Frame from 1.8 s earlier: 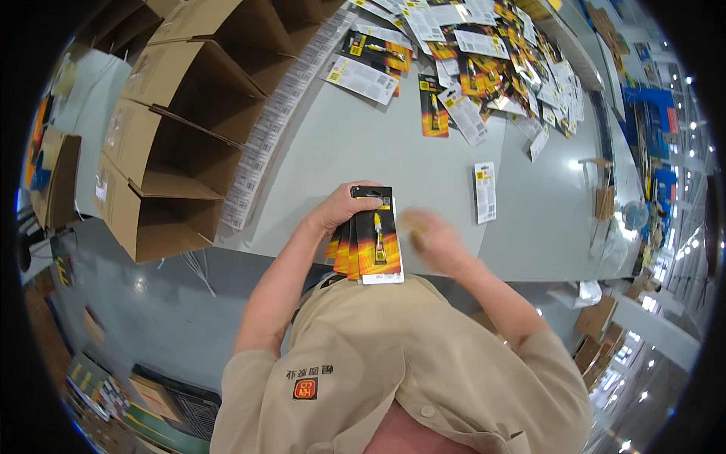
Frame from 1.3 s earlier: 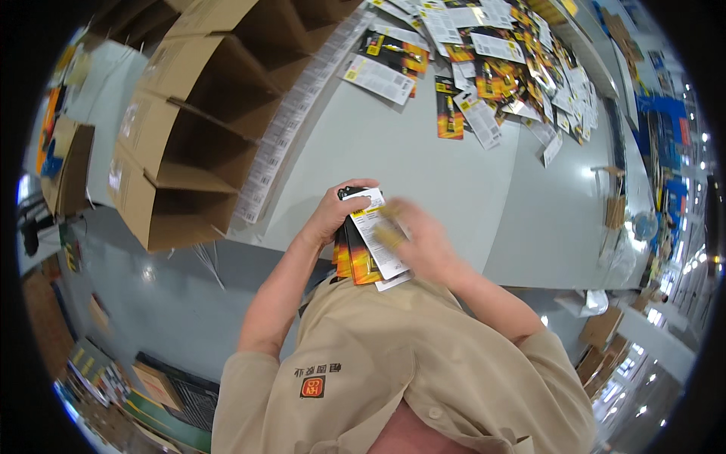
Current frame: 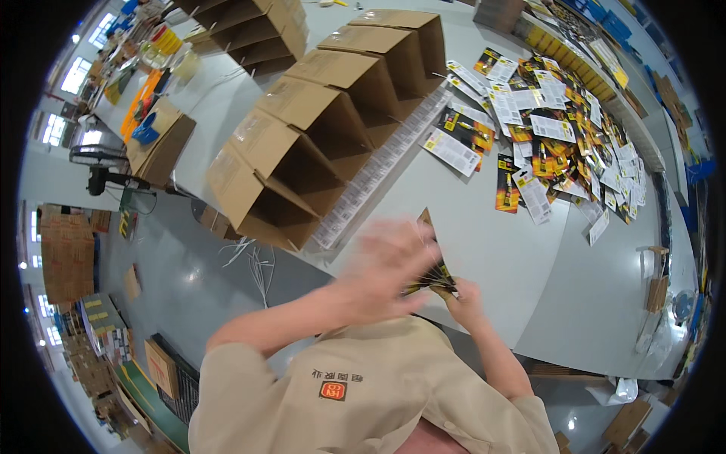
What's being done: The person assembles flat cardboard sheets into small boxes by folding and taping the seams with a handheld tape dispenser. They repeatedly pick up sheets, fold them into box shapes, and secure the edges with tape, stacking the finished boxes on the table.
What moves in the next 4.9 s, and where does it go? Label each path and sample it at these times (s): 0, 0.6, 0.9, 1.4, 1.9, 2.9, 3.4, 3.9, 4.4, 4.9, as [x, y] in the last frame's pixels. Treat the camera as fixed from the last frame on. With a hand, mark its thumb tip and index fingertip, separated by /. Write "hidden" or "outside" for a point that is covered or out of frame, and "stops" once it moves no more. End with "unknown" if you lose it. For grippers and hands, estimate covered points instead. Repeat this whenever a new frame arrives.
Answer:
bundle of glue blister cards: [431, 263] [301, 216] [281, 215] stops
bundle of glue blister cards: hidden hidden hidden [412, 264] [432, 283] [420, 283] [434, 282] [437, 283] [439, 274] [435, 282]
glue blister card: [451, 152] [451, 152] [451, 152] [412, 267] [432, 290] hidden hidden hidden hidden hidden
glue blister card: [507, 184] [507, 184] [507, 184] [507, 184] [507, 184] [507, 184] [507, 184] [507, 184] [450, 260] [441, 281]
glue blister card: [532, 196] [532, 196] [532, 196] [532, 196] [532, 196] [532, 196] [532, 196] [443, 281] hidden hidden
left hand: [414, 292]/[425, 246] [249, 192]/[251, 190] [238, 201]/[236, 185] [417, 238]/[421, 235] [421, 249]/[428, 245] [417, 250]/[428, 243] [443, 254]/[449, 244] [447, 256]/[449, 246] [444, 254]/[446, 249] [437, 250]/[444, 241]
right hand: [438, 290]/[436, 283] [324, 225]/[330, 234] [360, 235]/[368, 225] [435, 248]/[442, 240] [449, 241]/[450, 238] [470, 191]/[470, 196] [488, 231]/[512, 219] [456, 266]/[469, 253] [464, 260]/[460, 259] [512, 193]/[517, 200]

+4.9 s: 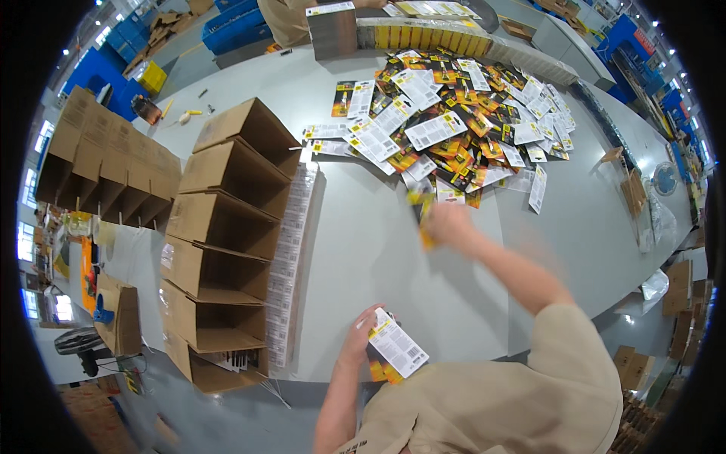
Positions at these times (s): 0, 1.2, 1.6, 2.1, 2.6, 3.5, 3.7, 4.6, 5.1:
bundle of glue blister cards: [394, 345] [379, 360] [379, 357] [383, 353] [377, 356] [385, 357] [379, 358] [367, 356] [371, 363]
left hand: [379, 317]/[384, 303] [361, 321]/[375, 318] [370, 329]/[371, 314] [375, 328]/[379, 313] [373, 320]/[381, 316] [378, 317]/[390, 315] [351, 310]/[392, 312] [364, 317]/[372, 312] [372, 336]/[378, 312]
right hand: [423, 226]/[432, 228] [411, 216]/[413, 195] [396, 213]/[400, 195] [399, 170]/[413, 144] [409, 259]/[409, 236] [402, 211]/[400, 193] [406, 193]/[407, 191] [416, 193]/[426, 179] [390, 360]/[398, 333]

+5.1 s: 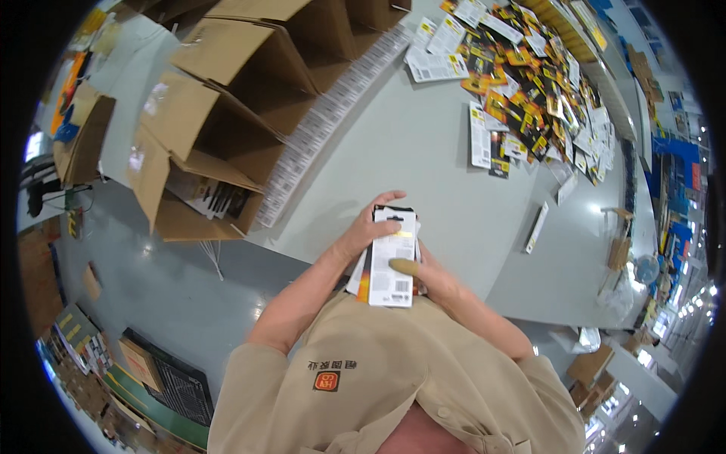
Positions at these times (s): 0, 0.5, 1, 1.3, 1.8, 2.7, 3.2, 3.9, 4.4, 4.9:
bundle of glue blister cards: [388, 258] [394, 219] [409, 219] [389, 214] [361, 214] [227, 143] stops
bundle of glue blister cards: hidden hidden hidden hidden hidden hidden hidden [378, 180] [365, 244] [355, 227]
glue blister card: hidden hidden hidden hidden hidden hidden hidden [465, 204] [445, 221] [355, 227]
left hand: [397, 227]/[407, 205] [395, 241]/[391, 200] [414, 239]/[432, 219] [394, 238]/[419, 219] [223, 124]/[187, 86] [184, 104]/[196, 96] [335, 241]/[335, 207] [385, 157]/[382, 152] [369, 220]/[378, 200] [362, 214]/[365, 200]
right hand: [400, 263]/[407, 237] [400, 246]/[399, 201] [420, 258]/[432, 231] [401, 250]/[403, 231] [376, 209]/[366, 215] [230, 173]/[263, 195] [431, 43]/[466, 43] [379, 199]/[388, 171] [440, 236]/[448, 198] [361, 262]/[366, 249]

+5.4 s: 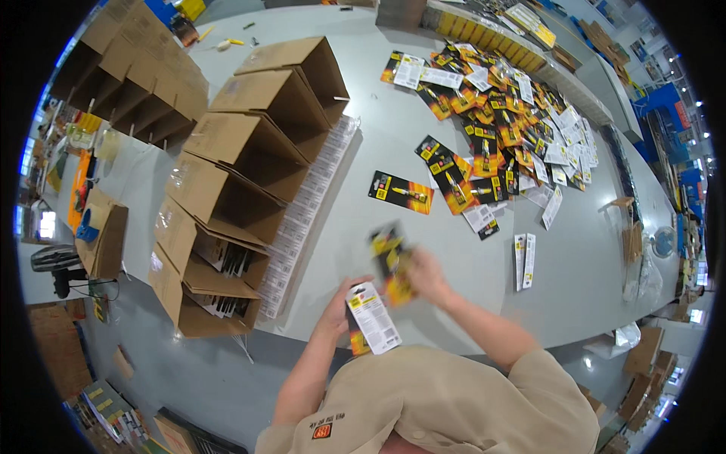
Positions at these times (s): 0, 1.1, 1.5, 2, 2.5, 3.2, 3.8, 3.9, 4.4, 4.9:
glue blister card: hidden hidden hidden [432, 221] [416, 212] [416, 212] [386, 315] [384, 315] hidden hidden
left hand: [353, 275]/[374, 277] [379, 296]/[384, 277] [382, 291]/[386, 278] [372, 274]/[387, 278] [387, 287]/[390, 277] [394, 290]/[399, 285] [385, 287]/[392, 281] [381, 289]/[388, 277] [392, 290]/[398, 280] [373, 294]/[378, 281]
right hand: [397, 269]/[403, 261] [409, 259]/[427, 227] [401, 258]/[411, 232] [448, 208]/[453, 207] [433, 266]/[445, 276] [413, 346]/[387, 336] [412, 243]/[428, 224] [446, 165]/[466, 165] [392, 303]/[396, 289] [464, 154]/[472, 148]

